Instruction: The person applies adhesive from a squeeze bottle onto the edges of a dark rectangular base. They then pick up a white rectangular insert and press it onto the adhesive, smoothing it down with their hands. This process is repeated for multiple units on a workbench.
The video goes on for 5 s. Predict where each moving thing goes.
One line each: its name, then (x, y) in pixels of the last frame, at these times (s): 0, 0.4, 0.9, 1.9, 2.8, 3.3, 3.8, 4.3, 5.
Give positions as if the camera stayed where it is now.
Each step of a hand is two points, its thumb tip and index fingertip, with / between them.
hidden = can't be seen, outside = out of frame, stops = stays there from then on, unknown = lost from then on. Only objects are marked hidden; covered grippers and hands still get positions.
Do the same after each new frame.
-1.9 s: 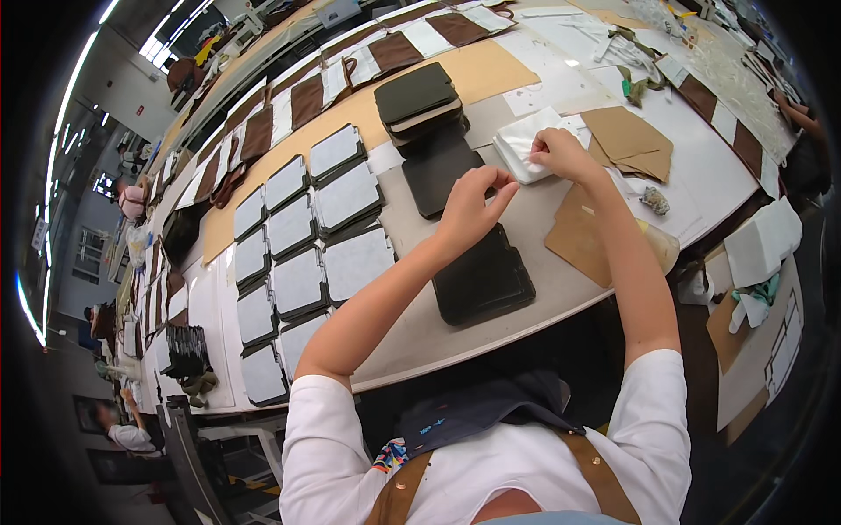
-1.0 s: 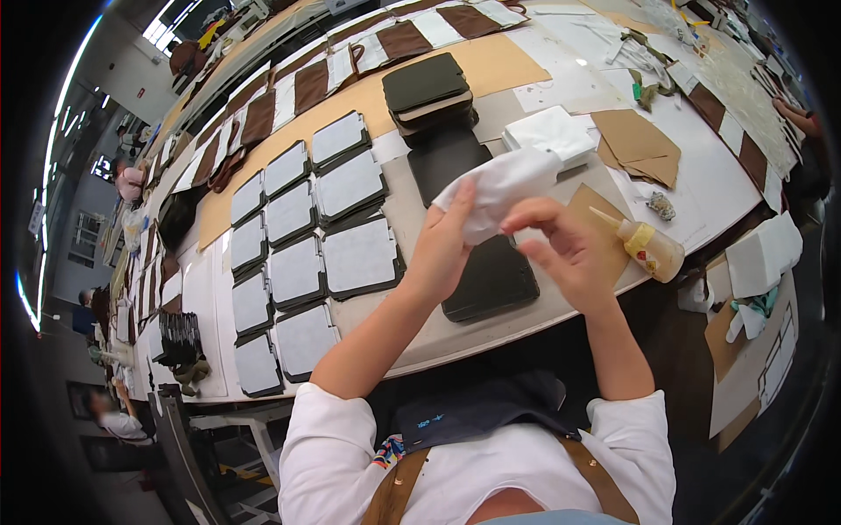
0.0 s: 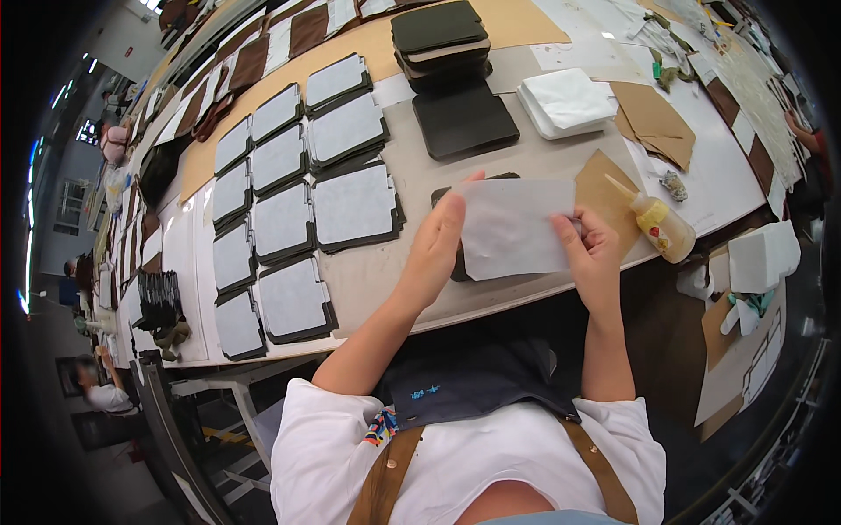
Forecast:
white rectangular insert: (516, 227) (500, 227) (496, 226) (488, 227) (491, 225) (488, 225) (484, 223) (487, 237) (347, 202)
dark rectangular base: (480, 227) (480, 227) (480, 227) (480, 227) (480, 227) (480, 227) (483, 226) (485, 236) (349, 203)
left hand: (472, 203)/(475, 171) (460, 244)/(455, 212) (459, 242)/(451, 219) (458, 244)/(449, 222) (463, 266)/(436, 205) (461, 314)/(458, 243) (461, 319)/(460, 268) (438, 236)/(458, 259) (352, 217)/(339, 189)
right hand: (554, 220)/(550, 217) (530, 218)/(539, 219) (522, 216)/(533, 213) (523, 215)/(523, 204) (505, 254)/(529, 183) (514, 308)/(521, 242) (509, 271)/(513, 258) (504, 282)/(507, 277) (683, 227)/(705, 214)

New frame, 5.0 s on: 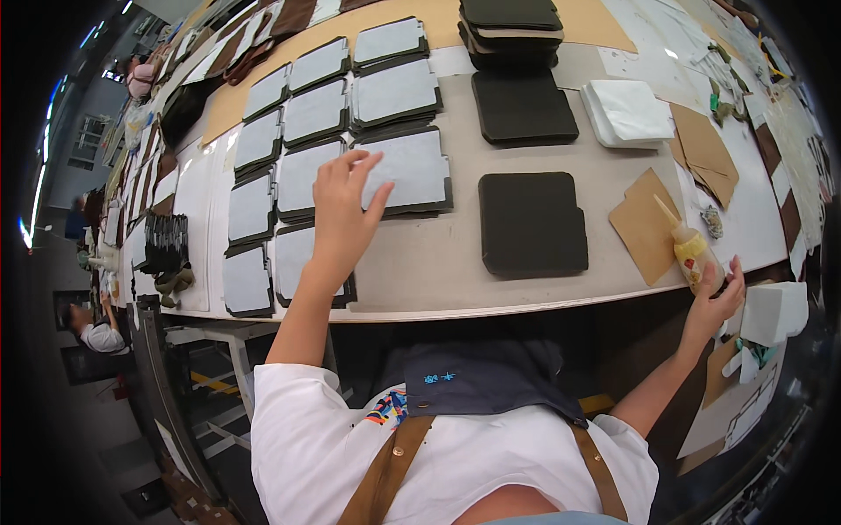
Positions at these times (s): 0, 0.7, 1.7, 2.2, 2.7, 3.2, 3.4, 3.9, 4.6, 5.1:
glue squeeze bottle: (695, 259) (680, 232) (636, 223) (589, 220) (576, 186) (563, 166) (567, 176) (572, 223) (661, 165) (661, 176)
left hand: (388, 187)/(378, 155) (487, 217)/(494, 180) (451, 189)/(446, 191) (450, 186)/(444, 190) (450, 186)/(441, 184) (447, 184)/(439, 183) (446, 180)/(440, 186) (443, 181)/(438, 182) (439, 180)/(435, 183) (437, 180)/(432, 184)
right hand: (712, 263)/(734, 255) (682, 246)/(716, 219) (637, 232)/(679, 212) (583, 231)/(637, 199) (588, 203)/(633, 142) (581, 177)/(601, 114) (586, 188)/(600, 120) (598, 241)/(595, 160) (684, 170)/(689, 140) (677, 182)/(685, 144)

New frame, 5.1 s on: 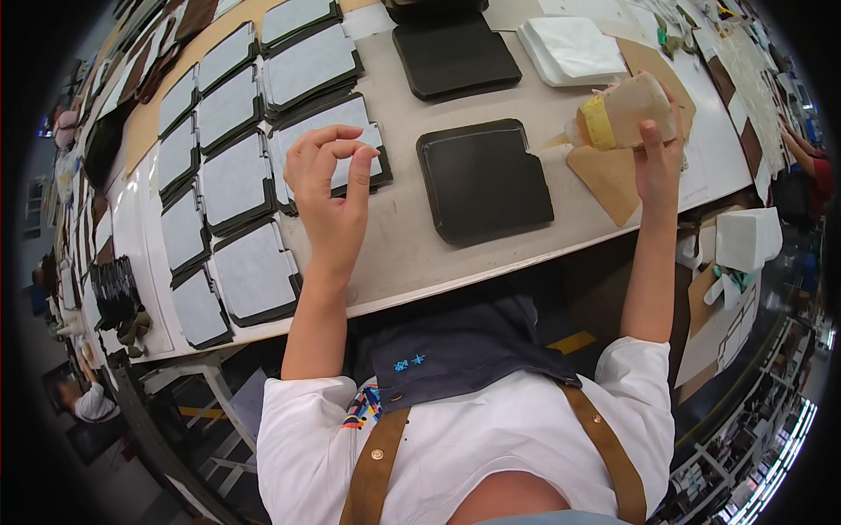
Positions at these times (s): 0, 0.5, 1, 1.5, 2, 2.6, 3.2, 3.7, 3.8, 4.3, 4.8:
glue squeeze bottle: (624, 114) (632, 128) (636, 149) (634, 162) (652, 248) (608, 277) (559, 287) (624, 242) (621, 244) (684, 199) (664, 171)
right hand: (643, 120)/(645, 79) (652, 140)/(653, 87) (658, 162)/(653, 104) (661, 180)/(651, 111) (676, 275)/(678, 226) (596, 304)/(663, 271) (554, 339)/(629, 261) (630, 263)/(668, 241) (628, 266)/(667, 243) (710, 226)/(703, 200) (582, 82)/(584, 67)

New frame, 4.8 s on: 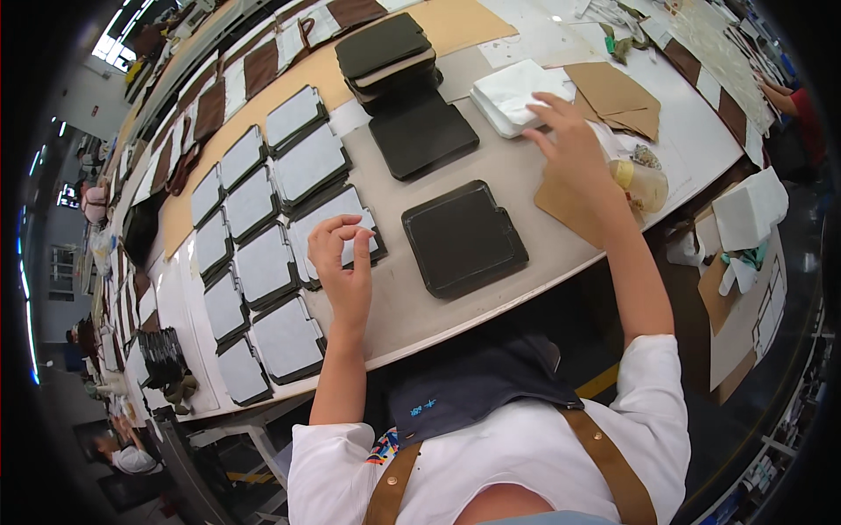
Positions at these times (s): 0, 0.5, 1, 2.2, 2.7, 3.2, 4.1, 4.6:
white rectangular insert: (523, 93) (520, 94) (636, 40) (488, 238) (464, 234) stops
left hand: (367, 234)/(367, 238) (496, 168)/(492, 154) (543, 127)/(526, 101) (450, 262)/(421, 212) (437, 260)/(435, 238) (439, 259)/(433, 238) (436, 259)/(431, 236) (418, 250)/(412, 224)
right hand: (538, 125)/(536, 110) (523, 110)/(534, 110) (629, 55)/(626, 50) (526, 209)/(529, 210) (498, 209)/(508, 210) (499, 208)/(508, 208) (500, 219)/(497, 206) (507, 217)/(510, 186)

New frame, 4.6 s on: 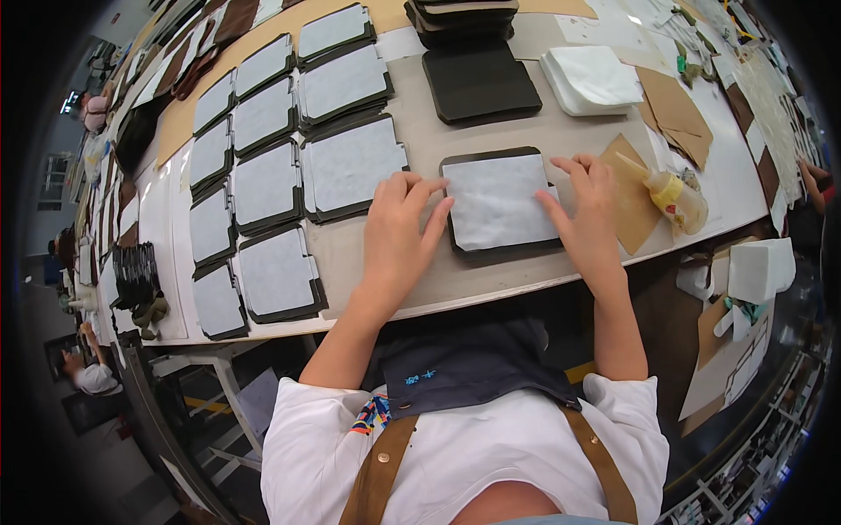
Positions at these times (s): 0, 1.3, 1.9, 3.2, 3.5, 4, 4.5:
left hand: (446, 204)/(445, 174) (432, 242)/(457, 226) (476, 241)/(489, 211) (470, 309)/(478, 224) (488, 310)/(491, 231) (510, 271)/(500, 189) (491, 263)/(485, 194)
right hand: (546, 193)/(558, 162) (528, 247)/(526, 245) (525, 221)/(529, 219) (524, 295)/(544, 207) (531, 283)/(553, 196) (521, 256)/(526, 173) (523, 167)/(517, 140)

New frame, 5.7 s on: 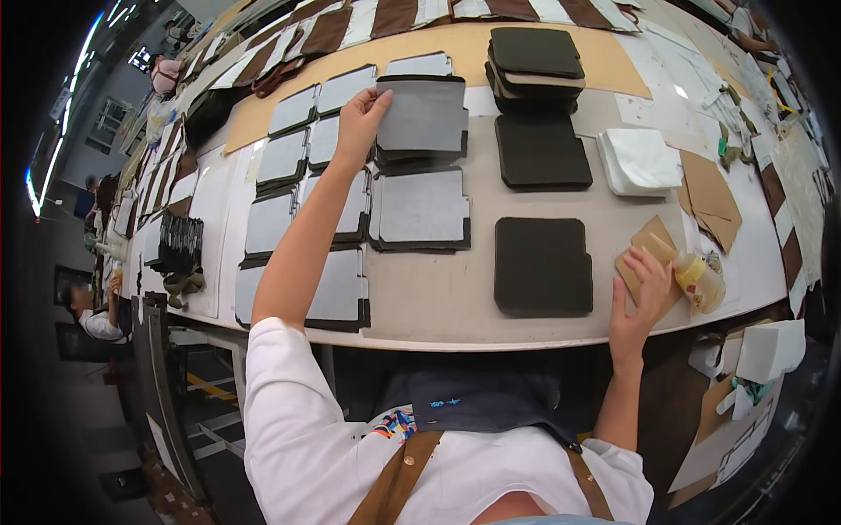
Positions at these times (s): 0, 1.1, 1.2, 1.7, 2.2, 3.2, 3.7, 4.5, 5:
glue squeeze bottle: (698, 281) (698, 281) (698, 281) (698, 287) (730, 293) (652, 275) (639, 277) (568, 268) (590, 216)
dark rectangular base: (420, 117) (346, 95) (350, 89) stops
white rectangular insert: (419, 115) (346, 92) (349, 86) stops
left hand: (390, 93)/(394, 93) (322, 83)/(313, 76) (348, 94)/(347, 85) (472, 305)/(495, 276) (484, 309)/(497, 277) (482, 302)/(497, 284) (484, 301)/(498, 286) (483, 303)/(501, 287) (480, 297)/(495, 283)
right hand: (621, 278)/(629, 259) (625, 301)/(627, 279) (629, 304)/(634, 281) (707, 305)/(714, 296) (746, 316)/(744, 297) (652, 284)/(693, 267) (632, 285)/(679, 266) (547, 287)/(606, 241) (594, 232)/(620, 165)

